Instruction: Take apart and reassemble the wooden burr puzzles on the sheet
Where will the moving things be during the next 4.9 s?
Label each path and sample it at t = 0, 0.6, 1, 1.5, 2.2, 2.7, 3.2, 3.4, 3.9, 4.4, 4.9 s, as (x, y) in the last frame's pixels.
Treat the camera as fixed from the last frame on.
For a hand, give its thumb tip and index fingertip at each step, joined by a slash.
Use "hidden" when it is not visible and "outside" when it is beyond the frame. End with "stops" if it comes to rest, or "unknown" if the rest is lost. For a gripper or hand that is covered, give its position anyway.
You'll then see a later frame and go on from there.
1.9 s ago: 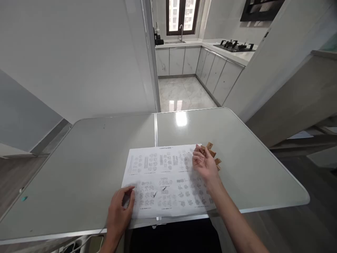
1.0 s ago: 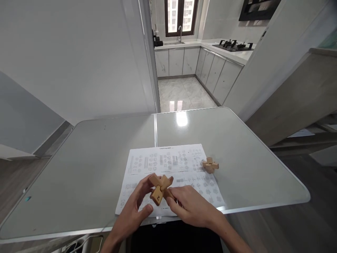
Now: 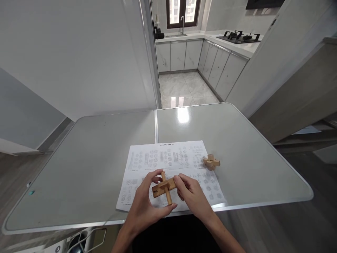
dark wooden slat with side notch: (165, 183) (167, 179) (163, 187) (137, 166) (128, 167) stops
dark wooden slat with L-shaped notch: (164, 187) (164, 187) (168, 170) (173, 173) (168, 183) (166, 194) (163, 197) (166, 197) (152, 180) (147, 175) (147, 174)
dark wooden slat with closed slot: (167, 190) (170, 187) (173, 171) (177, 173) (172, 184) (170, 197) (176, 201) (179, 200) (203, 186) (173, 182) (157, 177)
left hand: (172, 203)/(163, 172) (175, 199)/(170, 175) (165, 189)/(167, 190) (137, 168)/(135, 167) (163, 180)/(162, 189) (161, 189)/(161, 200) (157, 192)/(156, 203) (160, 192)/(158, 203) (145, 184)/(144, 196) (146, 182)/(141, 190) (148, 181)/(145, 179)
right hand: (175, 175)/(182, 191) (174, 174)/(176, 191) (180, 167)/(179, 182) (185, 170)/(186, 185) (171, 181)/(170, 181) (179, 198)/(165, 190) (177, 198)/(168, 192) (180, 192)/(169, 190) (201, 177)/(193, 176) (171, 180)/(170, 176) (162, 189)/(162, 174)

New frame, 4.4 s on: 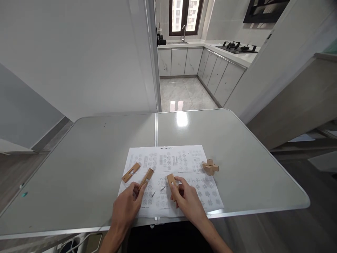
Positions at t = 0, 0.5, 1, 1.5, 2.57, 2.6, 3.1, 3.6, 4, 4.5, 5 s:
dark wooden slat with L-shaped notch: (146, 179) (147, 177) (141, 169) (136, 169) stops
dark wooden slat with closed slot: (173, 186) (157, 180) (149, 172) (142, 171) stops
light wooden notched block: (211, 167) (211, 167) (211, 167) (211, 167) (211, 167) (211, 167) (209, 168) (177, 194) (169, 200) (165, 199) (166, 198)
light wooden notched block: (211, 167) (211, 167) (211, 167) (211, 167) (211, 167) (211, 167) (209, 168) (176, 194) (169, 201) (165, 199) (164, 197)
light wooden notched block: (211, 167) (211, 167) (211, 167) (211, 167) (211, 167) (211, 167) (209, 168) (176, 197) (168, 204) (165, 200) (164, 199)
left hand: (145, 186)/(140, 194) (147, 185)/(144, 182) (145, 178)/(142, 176) (139, 184)/(131, 194) (137, 184)/(126, 196) (137, 184)/(126, 196) (135, 186)/(124, 199) (173, 209)/(170, 183) (175, 224)/(169, 189) (166, 204)/(171, 196) (165, 198)/(170, 195)
right hand: (170, 185)/(170, 180) (161, 193)/(161, 178) (180, 187)/(176, 184) (179, 187)/(174, 186) (204, 177)/(205, 166) (206, 176)/(207, 165) (205, 176)/(206, 171) (185, 200)/(188, 204) (176, 206)/(175, 200) (175, 204)/(169, 196) (169, 212)/(168, 186)

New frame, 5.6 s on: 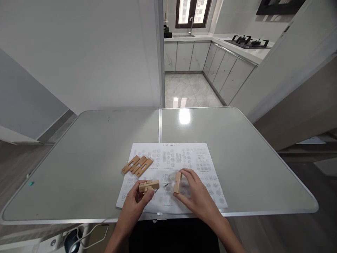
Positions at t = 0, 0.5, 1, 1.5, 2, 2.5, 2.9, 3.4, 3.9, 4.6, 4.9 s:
light wooden notched block: (177, 183) (174, 180) (174, 180) (174, 180) (177, 182) (157, 174) (149, 164) (146, 162) stops
light wooden notched block: (150, 186) (163, 189) (186, 190) (181, 184) (181, 182) (161, 173) (154, 162) (151, 162) stops
light wooden notched block: (147, 189) (163, 198) (163, 187) (167, 181) (171, 183) (152, 175) (145, 165) (142, 164) stops
left hand: (153, 187)/(151, 186) (168, 205)/(162, 185) (168, 196)/(164, 178) (171, 191)/(170, 172) (182, 193)/(183, 174) (162, 180)/(162, 166) (154, 169)/(153, 157) (120, 166)/(119, 169) (120, 170)/(120, 174) (118, 171)/(118, 175) (117, 171)/(118, 175)
right hand: (178, 192)/(177, 174) (173, 199)/(169, 184) (191, 184)/(188, 188) (183, 174)/(183, 178) (188, 178)/(184, 179) stops

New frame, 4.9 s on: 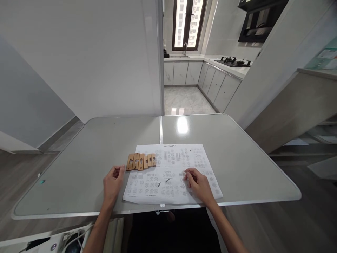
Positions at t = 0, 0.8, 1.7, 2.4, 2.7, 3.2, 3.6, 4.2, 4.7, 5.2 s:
dark wooden slat with side notch: (130, 162) (130, 162) (130, 161) (130, 159) (129, 160) (125, 165) (128, 171) (148, 178) (169, 173) (168, 175)
dark wooden slat with L-shaped notch: (136, 162) (136, 162) (135, 159) (136, 159) (134, 161) (130, 167) (134, 172) (153, 181) (174, 175) (175, 177)
dark wooden slat with closed slot: (141, 162) (141, 162) (141, 162) (140, 163) (138, 166) (134, 175) (137, 181) (158, 191) (180, 187) (181, 187)
left hand: (124, 166)/(124, 171) (125, 166)/(124, 172) (137, 159)/(128, 158) (139, 160)/(128, 160) (136, 162)/(125, 160) (131, 172)/(123, 167) (135, 177)/(124, 171) (153, 186)/(147, 179) (172, 181)/(168, 169) (166, 181)/(165, 186)
right hand: (187, 172)/(185, 175) (186, 172)/(183, 175) (186, 173)/(183, 177) (186, 173)/(183, 177) (186, 173)/(183, 177) (186, 173)/(184, 176) (186, 173)/(184, 177) (187, 172)/(183, 176) (186, 174)/(183, 175) (180, 194)/(178, 171)

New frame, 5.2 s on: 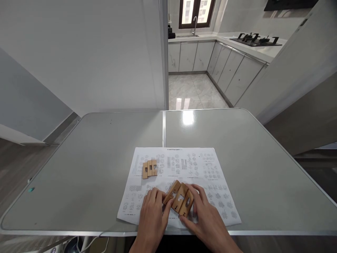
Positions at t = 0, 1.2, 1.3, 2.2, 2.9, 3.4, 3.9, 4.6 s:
dark wooden slat with side notch: (172, 191) (166, 188) (166, 187) (168, 185) stops
dark wooden slat with L-shaped notch: (180, 198) (180, 198) (180, 198) (183, 195) (175, 206) (175, 209) (172, 209) (170, 210)
dark wooden slat with closed slot: (187, 203) (192, 199) (192, 199) (195, 205) (191, 209) (188, 208) (186, 207) (184, 208)
left hand: (169, 198)/(168, 203) (161, 194)/(161, 192) (160, 193)/(160, 193) (179, 202)/(177, 210) (167, 201)/(161, 217) (164, 206)/(161, 224) (165, 207)/(159, 224) (162, 208)/(157, 225)
right hand: (186, 214)/(184, 185) (192, 215)/(197, 183) (192, 215)/(198, 183) (197, 221)/(199, 191) (194, 230)/(196, 192) (198, 233)/(193, 192) (188, 226)/(189, 194) (188, 230)/(186, 195)

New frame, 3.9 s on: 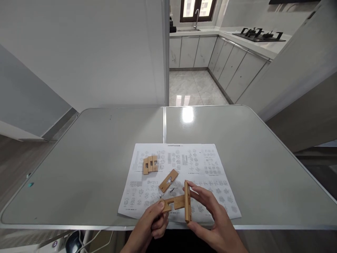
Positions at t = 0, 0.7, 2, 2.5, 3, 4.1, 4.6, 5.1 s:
dark wooden slat with L-shaped notch: (173, 204) (171, 204) (179, 215) (183, 219) (188, 225) (187, 225) (175, 205) (157, 191)
dark wooden slat with closed slot: (187, 202) (185, 203) (190, 213) (187, 224) (197, 231) (196, 230) (172, 209) (157, 193)
left hand: (166, 202)/(160, 219) (163, 203)/(158, 219) (174, 212)/(167, 229) unknown
right hand: (189, 220)/(191, 189) (189, 224)/(187, 190) (192, 240)/(189, 203) outside/(182, 202) outside/(184, 206) outside/(182, 213) (194, 226)/(185, 186) (166, 190)/(169, 171)

